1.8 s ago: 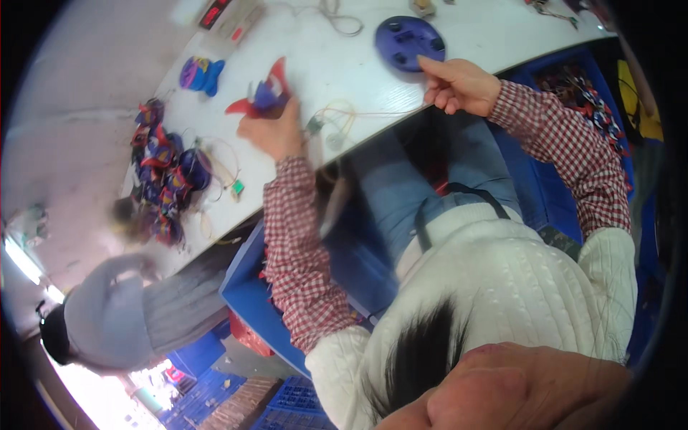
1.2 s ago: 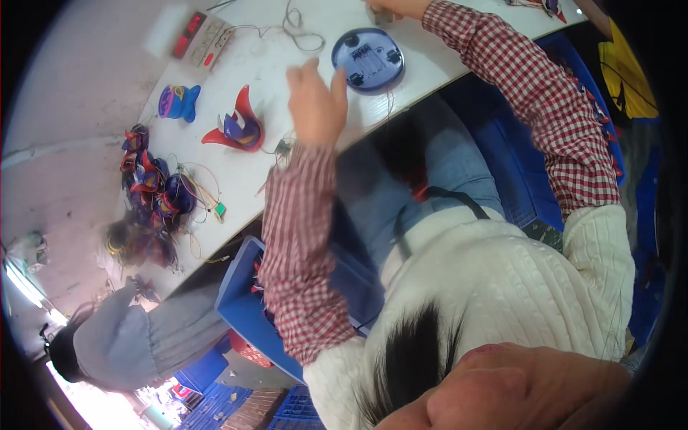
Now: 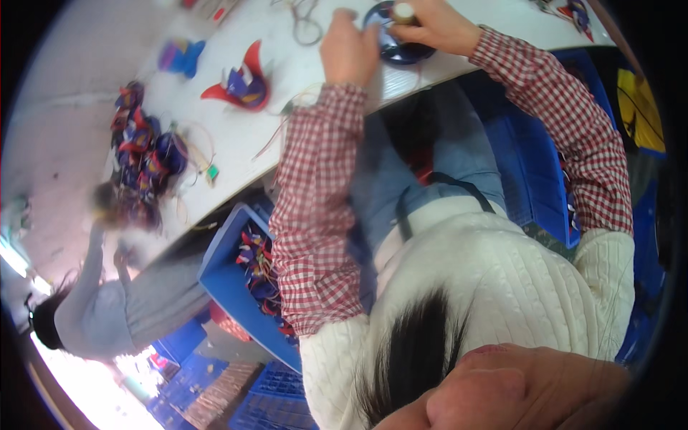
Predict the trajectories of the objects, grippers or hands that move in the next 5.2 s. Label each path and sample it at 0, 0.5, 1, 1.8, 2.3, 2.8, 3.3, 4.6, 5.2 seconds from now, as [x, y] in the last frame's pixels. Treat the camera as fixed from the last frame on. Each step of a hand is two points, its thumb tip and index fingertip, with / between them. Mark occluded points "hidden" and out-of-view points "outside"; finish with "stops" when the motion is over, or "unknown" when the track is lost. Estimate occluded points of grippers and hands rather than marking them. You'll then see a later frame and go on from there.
small circuit board with wires, switch and speaker: [288, 109] [288, 109] [288, 104] [284, 106] [286, 102] [282, 108] [291, 102] [301, 89] [301, 89]
left hand: [366, 35]/[352, 27] [341, 195]/[332, 186] [315, 178]/[298, 166] [332, 181]/[332, 159] [325, 183]/[326, 166] [324, 181]/[326, 165] [321, 173]/[329, 160] [336, 168]/[321, 155] [338, 170]/[329, 158]
right hand: [390, 34]/[393, 24] [298, 94]/[286, 83] [292, 103]/[297, 96] [335, 172]/[329, 165] [290, 105]/[288, 97] [298, 113]/[290, 102] [319, 119]/[310, 113] [306, 87]/[306, 82] unknown

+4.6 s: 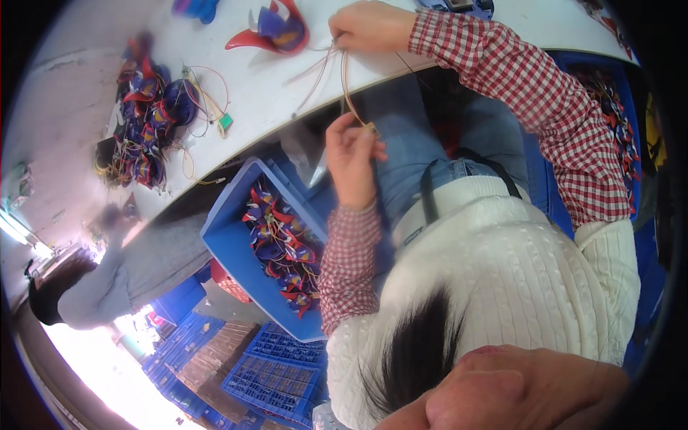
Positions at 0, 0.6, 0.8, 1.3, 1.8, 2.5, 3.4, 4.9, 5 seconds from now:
small circuit board with wires, switch and speaker: [338, 43] [340, 42] [341, 41] [338, 43] [341, 42] [353, 25] [354, 25] [358, 30] [360, 29]
left hand: [367, 132]/[351, 116] [369, 134]/[359, 120] [369, 134]/[357, 118] [370, 132]/[364, 114] [369, 132]/[364, 112] [360, 96]/[358, 81] [368, 95]/[357, 85] [363, 117]/[360, 108] unknown

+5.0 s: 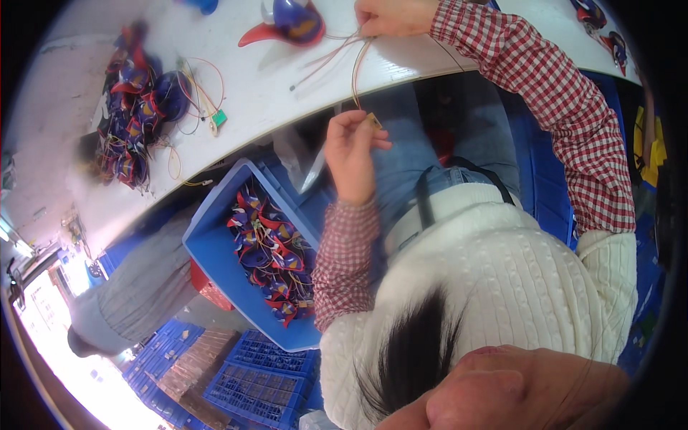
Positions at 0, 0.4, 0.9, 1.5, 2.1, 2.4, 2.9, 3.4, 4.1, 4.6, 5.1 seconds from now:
round purple toy base: [472, 23] [472, 23] [472, 23] [472, 23] outside outside outside [462, 8] stops
small circuit board with wires, switch and speaker: [365, 32] [364, 35] [362, 33] [340, 37] [372, 16] [372, 16] [372, 16] [372, 16] [372, 16] [366, 15] [363, 11]
wooden-handled battery test probe: [476, 10] [476, 10] [476, 10] [476, 10] outside outside outside outside [475, 2] [467, 4] [467, 4]
right hand: [364, 35]/[368, 30] [363, 37]/[368, 34] [365, 37]/[367, 34] [384, 47]/[371, 29] outside outside outside outside [473, 6]/outside [392, 111]/[385, 96] [378, 98]/[370, 85]

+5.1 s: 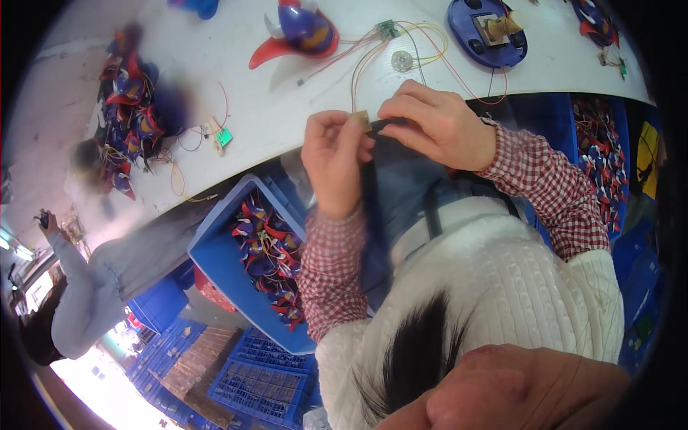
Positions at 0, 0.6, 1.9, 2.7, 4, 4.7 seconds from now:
purple and red horned toy head: [304, 31] [304, 31] [304, 31] [301, 19] [203, 164] [125, 169]
round purple toy base: [487, 32] [487, 32] [487, 32] [487, 32] [229, 120] [132, 172]
small circuit board with wires, switch and speaker: [386, 30] [387, 31] [398, 27] [383, 33] [416, 106] hidden
wooden-handled battery test probe: [498, 28] [498, 28] outside outside stops
left hand: [353, 121]/[349, 117] [364, 125]/[360, 121] [401, 67]/[369, 50] [322, 29]/[273, 30] [208, 164]/[194, 116] [139, 176]/[121, 165]
right hand: [397, 128]/[391, 116] [388, 135]/[385, 126] outside [394, 30]/[384, 25] [421, 36]/outside [331, 89]/[339, 84]

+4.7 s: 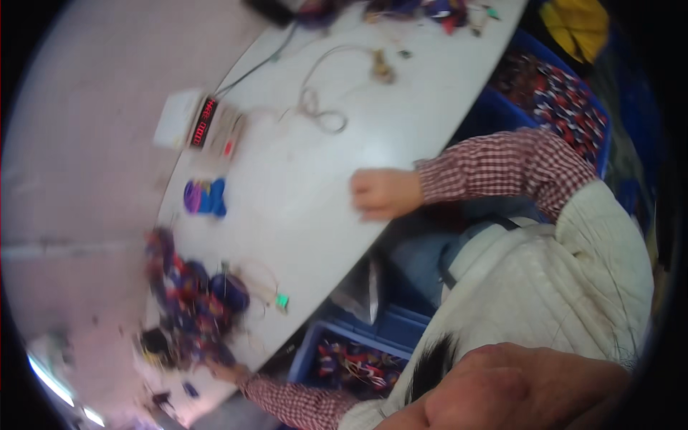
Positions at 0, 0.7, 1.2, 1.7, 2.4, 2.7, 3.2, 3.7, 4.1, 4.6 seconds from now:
wooden-handled battery test probe: [382, 69] [382, 69] [382, 69] [382, 69] [382, 69] [398, 39] [410, 55] [427, 77] [408, 75] [432, 69]
purple and red horned toy head: hidden [447, 16] [430, 21] [452, 96] [314, 190] [340, 172] [324, 176] stops
round purple toy base: hidden hidden [448, 28] [445, 41] [408, 79] [410, 91] [417, 93] [413, 83] [422, 89] [433, 75]
small circuit board with wires, switch and speaker: hidden [503, 33] [503, 33] [485, 68] [357, 217] stops
left hand: [228, 356]/[205, 350] [408, 158]/[400, 126] [452, 41]/[440, 10] [458, 115]/[446, 69] [318, 198]/[314, 160] [359, 158]/[335, 129] [388, 98]/[377, 102] [383, 95]/[377, 97] [383, 97]/[372, 100] [402, 237]/[390, 235]
right hand: [366, 208]/[370, 200] [469, 5]/[469, 4] [462, 19]/[460, 20] [472, 32]/[464, 32] [435, 67]/[437, 73] [408, 44]/[400, 31] [407, 66]/[397, 52] [420, 84]/[413, 71] [407, 90]/[403, 78] [412, 146]/[401, 147]

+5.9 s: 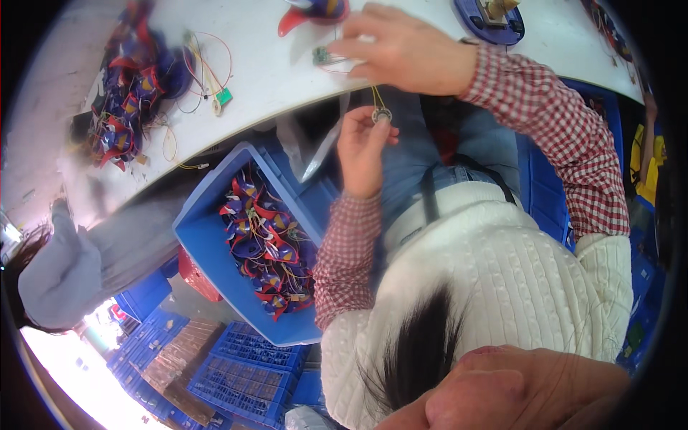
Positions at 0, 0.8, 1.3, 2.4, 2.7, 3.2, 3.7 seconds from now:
left hand: [384, 123]/[376, 110] [382, 120]/[373, 106] [373, 120]/[364, 103] [373, 91]/[380, 88] [373, 89]/[376, 87] [378, 93]/[379, 94] [378, 92]/[382, 92]
right hand: [363, 43]/[359, 32] [340, 60]/[332, 51] [409, 40]/[403, 33] [397, 79]/[391, 73] [403, 82]/[396, 74] [404, 84]/[402, 80] [404, 83]/[403, 80]

